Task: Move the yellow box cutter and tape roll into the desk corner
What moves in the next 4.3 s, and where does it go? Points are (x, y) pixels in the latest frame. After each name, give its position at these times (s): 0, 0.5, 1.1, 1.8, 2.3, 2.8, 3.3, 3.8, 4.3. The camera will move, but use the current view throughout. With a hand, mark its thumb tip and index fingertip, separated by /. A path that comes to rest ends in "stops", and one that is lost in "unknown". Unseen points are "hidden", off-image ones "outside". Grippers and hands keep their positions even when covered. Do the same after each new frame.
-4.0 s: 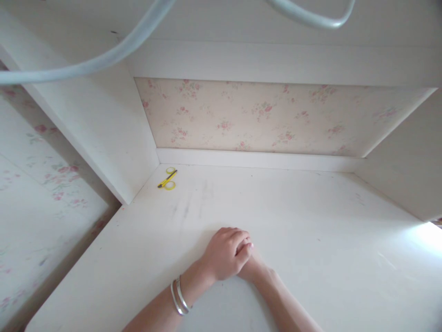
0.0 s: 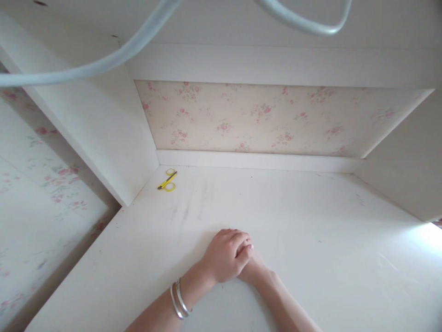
yellow box cutter: (167, 180) (167, 180) (167, 180) (167, 180) (167, 180) (167, 180) (177, 173) (177, 174) (199, 192)
yellow tape roll: (170, 186) (170, 186) (170, 186) (170, 186) (170, 186) (170, 186) (176, 186) (177, 186) (204, 206)
yellow tape roll: (170, 172) (170, 172) (170, 172) (170, 172) (170, 172) (170, 172) (172, 170) (173, 173) (192, 190)
left hand: (250, 246)/(254, 243) (250, 247)/(254, 242) (222, 221)/(231, 216) (171, 184)/(173, 175) (174, 188)/(178, 184) (175, 184)/(174, 173) (176, 184)/(177, 175) (178, 187)/(178, 186) (201, 203)/(203, 201)

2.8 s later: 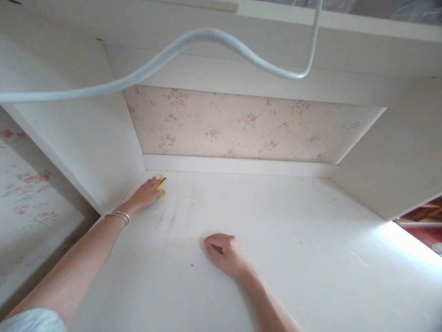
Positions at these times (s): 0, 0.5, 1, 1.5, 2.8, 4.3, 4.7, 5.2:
yellow box cutter: (160, 184) (161, 181) (162, 182) (184, 200) (218, 252) (218, 240) stops
yellow tape roll: (160, 194) (162, 193) (162, 193) (188, 214) (228, 269) (228, 263) (227, 264) (228, 267)
yellow tape roll: (157, 177) (158, 177) (159, 179) (178, 197) hidden (227, 256) (227, 256) (227, 260)
left hand: (161, 191)/(161, 179) (163, 190)/(164, 181) (165, 193)/(165, 193) (188, 210)/(190, 208) (208, 254)/(218, 229) (231, 261)/(234, 244) (230, 263)/(233, 244) (232, 268)/(233, 250)
right hand: (209, 245)/(204, 251) (209, 243)/(204, 249) (209, 243)/(204, 249) (212, 238)/(206, 242) (226, 229)/(222, 229) (230, 223)/(227, 222) stops

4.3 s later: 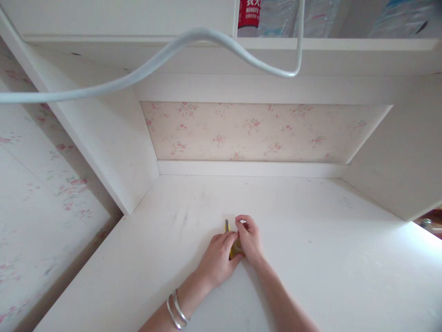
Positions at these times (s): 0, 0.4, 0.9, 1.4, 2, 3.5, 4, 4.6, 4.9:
yellow tape roll: (236, 249) (236, 249) (236, 252) (236, 252) (236, 250) (236, 252) (243, 248) (294, 237) (300, 237)
yellow tape roll: (235, 245) (236, 245) (236, 249) (236, 249) (236, 248) (236, 248) (243, 245) (294, 234) (300, 234)
left hand: (240, 255)/(242, 239) (239, 257)/(241, 239) (241, 261)/(241, 245) (240, 261)/(240, 243) (239, 260)/(239, 241) (226, 254)/(231, 231) (228, 242)/(222, 247) (229, 245)/(221, 254) (230, 244)/(222, 254)
right hand: (238, 221)/(235, 220) (237, 222)/(235, 221) (237, 222)/(234, 222) (236, 223)/(234, 222) (236, 223)/(233, 223) (234, 256)/(235, 236) (241, 249)/(246, 234) (290, 234)/(298, 227) (295, 236)/(303, 228)

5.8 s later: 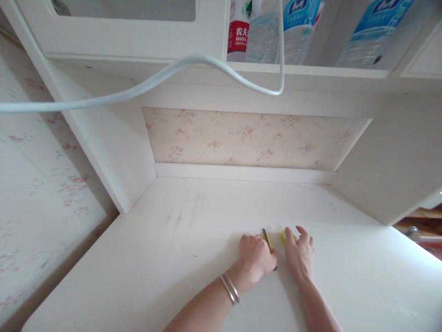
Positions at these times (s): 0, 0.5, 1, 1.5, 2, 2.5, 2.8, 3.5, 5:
left hand: (274, 249)/(264, 248) (244, 242)/(235, 259) (211, 223)/(211, 231) (213, 224)/(212, 233) (213, 224)/(212, 233) (213, 223)/(212, 233) (213, 223)/(212, 233) (213, 223)/(212, 233) (221, 234)/(220, 241)
right hand: (288, 229)/(296, 226) (288, 231)/(289, 227) (209, 231)/(204, 235) (210, 233)/(206, 237) (211, 233)/(205, 237) (211, 234)/(205, 237) (211, 234)/(205, 237) (211, 234)/(205, 237) (283, 242)/(283, 228)

